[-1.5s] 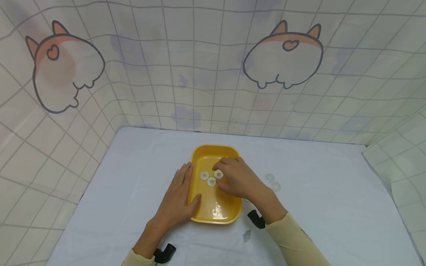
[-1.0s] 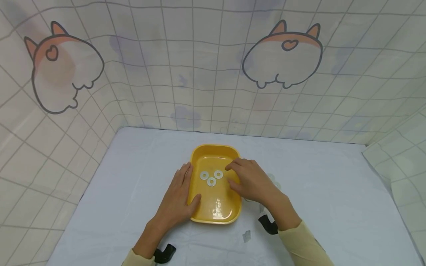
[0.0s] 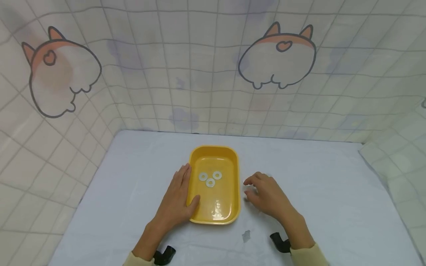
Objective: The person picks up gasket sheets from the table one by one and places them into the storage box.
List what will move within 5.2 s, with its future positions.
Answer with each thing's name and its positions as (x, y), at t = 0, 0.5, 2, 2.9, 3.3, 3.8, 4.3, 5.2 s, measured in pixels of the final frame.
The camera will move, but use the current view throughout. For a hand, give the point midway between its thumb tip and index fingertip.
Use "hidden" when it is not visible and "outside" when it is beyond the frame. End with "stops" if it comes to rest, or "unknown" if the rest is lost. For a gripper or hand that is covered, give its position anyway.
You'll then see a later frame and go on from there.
silver metal washer: (246, 197) (246, 197) (246, 198) (247, 198) (247, 199) (249, 195) (250, 193) (245, 185)
right hand: (243, 187) (243, 195) (249, 198) (247, 198) (247, 197) (248, 194) (249, 191) (242, 183)

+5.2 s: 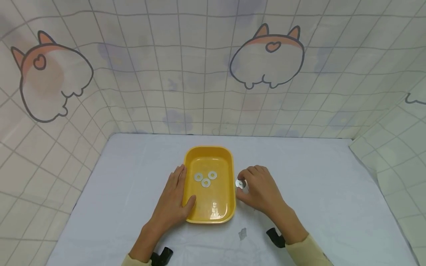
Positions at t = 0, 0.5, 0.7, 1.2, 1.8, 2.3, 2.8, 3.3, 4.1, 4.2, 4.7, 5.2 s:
silver metal washer: (240, 183) (233, 177) (229, 175) (222, 175) (219, 176) (215, 177) (215, 185) stops
right hand: (237, 182) (232, 176) (228, 175) (222, 174) (219, 175) (215, 176) (223, 175) (236, 174) (256, 178) (257, 178) (264, 180) (266, 181)

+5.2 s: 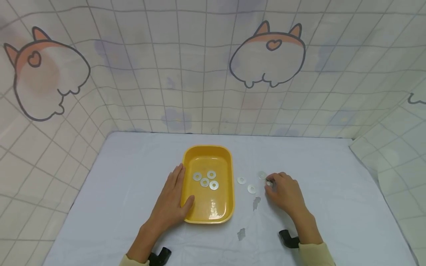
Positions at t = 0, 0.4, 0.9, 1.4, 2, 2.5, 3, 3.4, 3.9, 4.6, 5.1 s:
silver metal washer: (269, 183) (269, 184) (267, 185) (268, 186) (268, 185) (264, 183) (259, 181) (256, 179) (252, 178) (246, 175) (237, 172)
right hand: (265, 181) (266, 182) (266, 183) (266, 185) (267, 185) (261, 182) (256, 179) (253, 177) (249, 177) (243, 174) (236, 171)

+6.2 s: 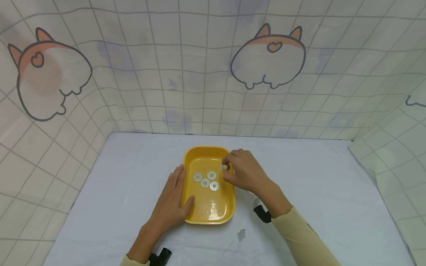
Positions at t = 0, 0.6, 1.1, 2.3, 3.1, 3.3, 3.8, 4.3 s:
silver metal washer: (224, 168) (221, 169) (221, 170) (222, 176) stops
right hand: (224, 167) (221, 169) (221, 170) (225, 166) (244, 174) (246, 177) (248, 185) (249, 186)

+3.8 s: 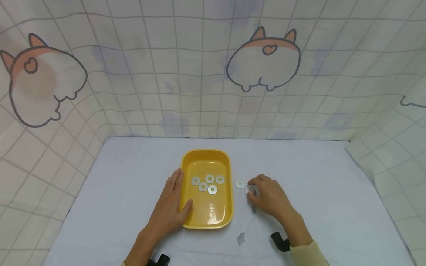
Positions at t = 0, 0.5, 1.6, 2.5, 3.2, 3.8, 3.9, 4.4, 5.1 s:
silver metal washer: (251, 191) (250, 192) (249, 191) (250, 191) (250, 192) (248, 191) (248, 190) (247, 187) (243, 183)

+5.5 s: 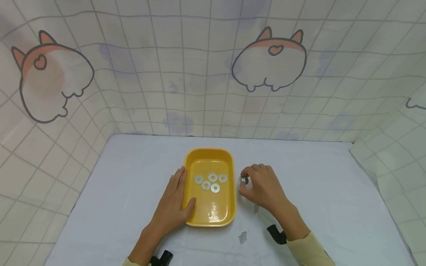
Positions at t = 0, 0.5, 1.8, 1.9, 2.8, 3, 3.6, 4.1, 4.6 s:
silver metal washer: (243, 180) (237, 176) (217, 168) (215, 168) (205, 164) (204, 164) (197, 183) stops
right hand: (241, 179) (234, 176) (216, 168) (215, 168) (205, 164) (204, 162) (214, 167) (232, 170) (239, 175)

